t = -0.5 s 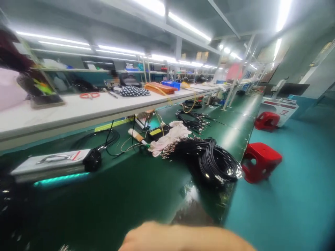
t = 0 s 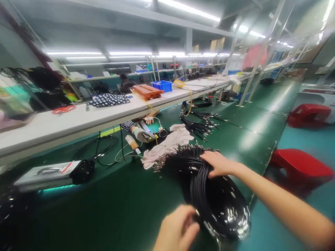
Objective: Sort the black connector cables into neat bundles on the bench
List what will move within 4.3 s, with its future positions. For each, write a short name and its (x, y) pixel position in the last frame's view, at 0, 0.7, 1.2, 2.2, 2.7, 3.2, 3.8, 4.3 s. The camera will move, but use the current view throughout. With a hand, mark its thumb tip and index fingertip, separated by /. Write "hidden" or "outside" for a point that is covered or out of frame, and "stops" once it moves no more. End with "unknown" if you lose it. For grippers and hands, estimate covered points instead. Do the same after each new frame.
coiled black connector cable bundle: (214, 192) (214, 179) (213, 184) (219, 167) (179, 178) outside hidden hidden
right hand: (211, 178)/(201, 160) (211, 161)/(205, 157) (209, 167)/(201, 161) (220, 150)/(211, 142) (188, 165)/(171, 158) unknown

